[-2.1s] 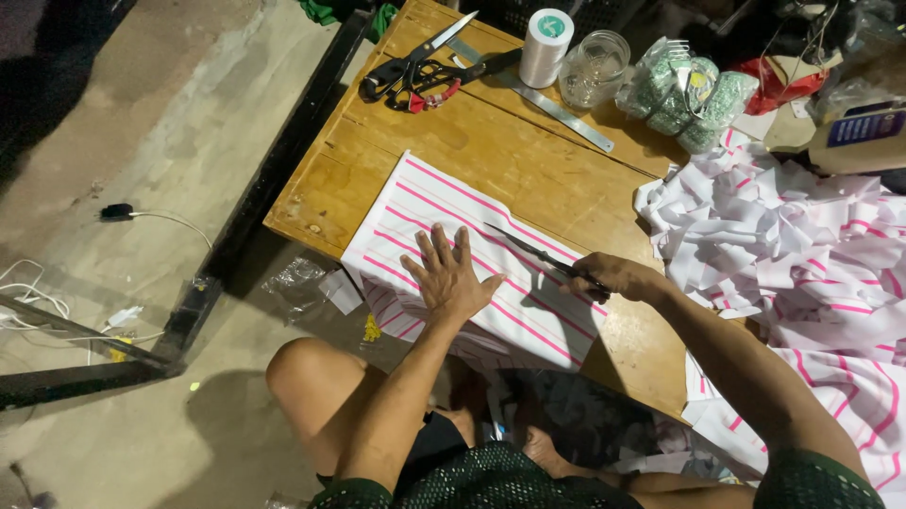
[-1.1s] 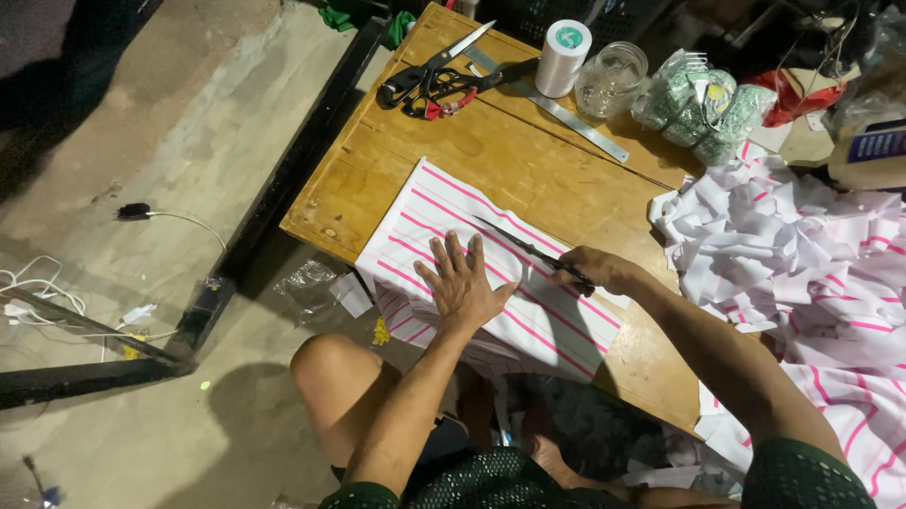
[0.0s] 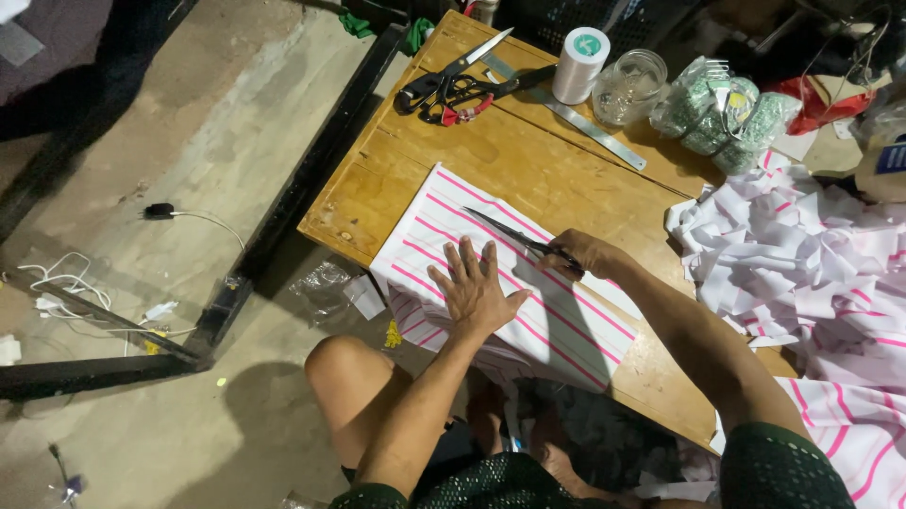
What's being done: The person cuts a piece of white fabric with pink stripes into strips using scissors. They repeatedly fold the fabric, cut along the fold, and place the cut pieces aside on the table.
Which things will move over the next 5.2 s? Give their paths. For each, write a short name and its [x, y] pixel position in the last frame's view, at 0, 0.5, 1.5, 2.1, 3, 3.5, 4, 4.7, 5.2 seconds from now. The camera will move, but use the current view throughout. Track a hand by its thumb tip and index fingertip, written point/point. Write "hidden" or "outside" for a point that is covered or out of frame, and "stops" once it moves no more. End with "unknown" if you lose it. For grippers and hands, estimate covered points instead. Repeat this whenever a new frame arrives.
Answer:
large black scissors: [535, 245] [531, 244] [506, 234] [493, 224] [473, 210] [469, 206] [473, 200] [528, 304] [526, 306]
left hand: [526, 295]/[489, 246] [442, 228]/[423, 208] [459, 235]/[421, 194] [459, 237]/[421, 193] [457, 235]/[420, 192] [456, 239]/[420, 192] [452, 238]/[420, 194] [456, 232]/[422, 197] [514, 234]/[484, 207]
right hand: [536, 266]/[556, 270] [541, 264]/[551, 271] [511, 253]/[528, 260] [497, 247]/[514, 252] [471, 229]/[495, 236] [467, 226]/[492, 232] [485, 222]/[490, 232] [560, 342]/[556, 324] [552, 347]/[548, 314]

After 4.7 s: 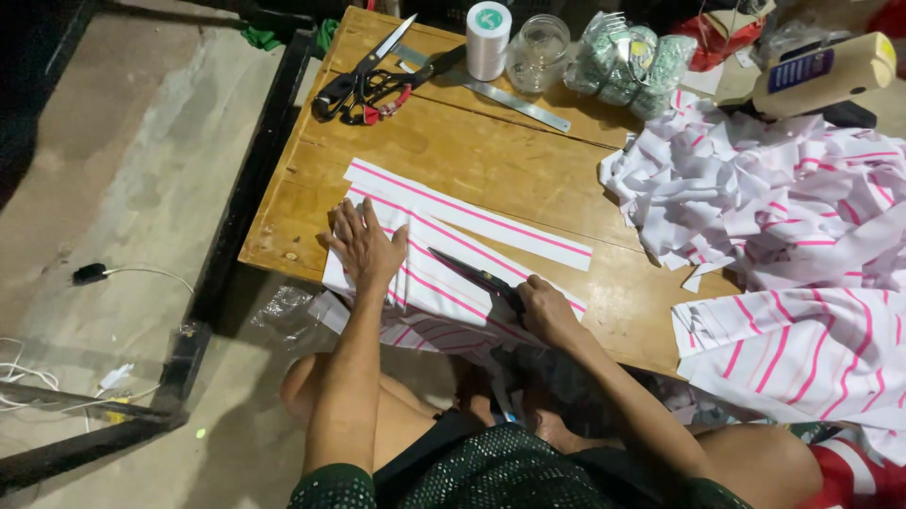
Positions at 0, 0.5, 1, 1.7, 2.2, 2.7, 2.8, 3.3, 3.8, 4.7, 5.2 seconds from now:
large black scissors: [493, 284] [490, 286] [495, 271] [506, 269] [501, 258] [503, 212] [502, 204] [501, 203] [565, 225] [642, 301] [638, 289]
white fabric with pink stripes: [447, 277] [469, 284] [469, 284] [469, 284] [461, 279] [457, 250] [454, 240] [444, 242] stops
narrow pink-striped fabric strip: [469, 213] [474, 217] [517, 216] [636, 167] hidden hidden hidden hidden hidden hidden hidden
left hand: [406, 230]/[365, 203] [463, 220]/[428, 199] [515, 181]/[515, 181] [620, 177]/[625, 163] [436, 262]/[396, 233] [436, 210]/[401, 180] [435, 199]/[402, 169] [501, 261]/[467, 225] [520, 288]/[480, 240] stops
right hand: [530, 313]/[523, 297] [523, 319]/[512, 289] [513, 308]/[512, 282] [517, 300]/[519, 280] [521, 295]/[519, 268] [521, 253]/[520, 222] [515, 244]/[517, 213] [510, 240]/[513, 210] [581, 247]/[569, 257] [662, 327]/[670, 332] [658, 316]/[671, 323]

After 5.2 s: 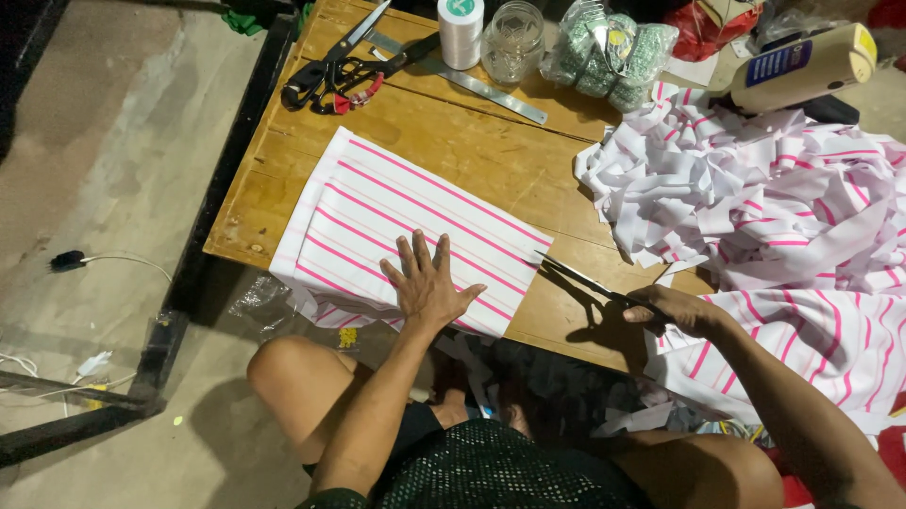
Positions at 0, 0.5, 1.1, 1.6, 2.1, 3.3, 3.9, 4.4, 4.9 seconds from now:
large black scissors: [603, 290] [589, 283] [584, 284] [573, 273] [571, 276] [542, 258] [522, 246] [504, 235] [496, 232]
right hand: [620, 318]/[635, 325] [603, 309]/[618, 312] [602, 310]/[615, 317] [587, 298]/[601, 304] [587, 302]/[602, 307] [552, 282]/[566, 284] [529, 268]/[545, 274] [514, 259]/[532, 262] [504, 254]/[520, 258]

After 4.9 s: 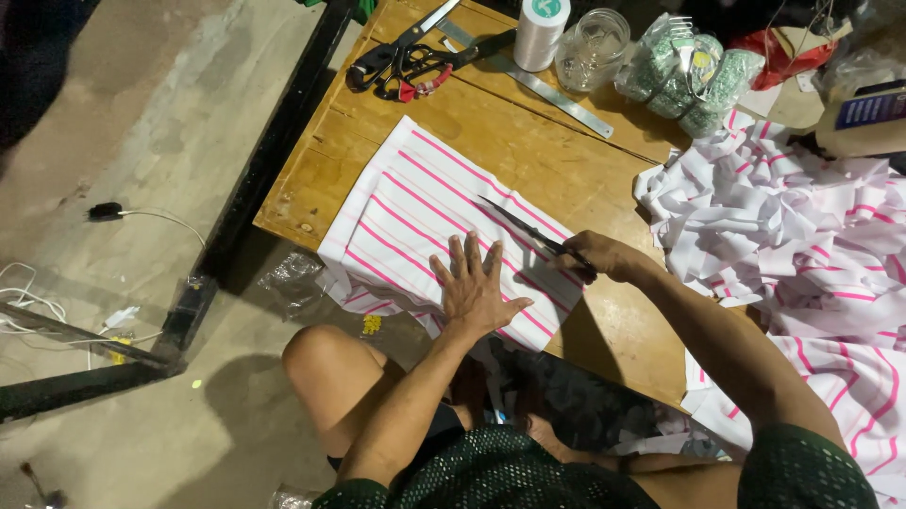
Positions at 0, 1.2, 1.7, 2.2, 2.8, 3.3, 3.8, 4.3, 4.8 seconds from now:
large black scissors: [545, 240] [509, 211] [498, 202] [485, 194] [536, 214] [572, 262] [599, 268] [582, 281] [569, 256]
white fabric with pink stripes: [454, 240] [454, 240] [454, 240] [454, 240] [451, 242] [498, 267] [517, 280] stops
left hand: [531, 303]/[497, 244] [530, 301]/[496, 250] [527, 303]/[497, 244] [530, 304]/[496, 245] [525, 303]/[496, 246] [522, 306]/[506, 262] [471, 240]/[451, 197] [484, 243]/[451, 189] [483, 243]/[451, 188]
right hand: [550, 264]/[565, 270] [513, 236]/[530, 240] [500, 227]/[522, 232] [490, 214]/[507, 219] [548, 258]/[556, 236] [570, 296]/[590, 281] [601, 304]/[620, 291] [583, 310]/[599, 315] [575, 280]/[590, 288]

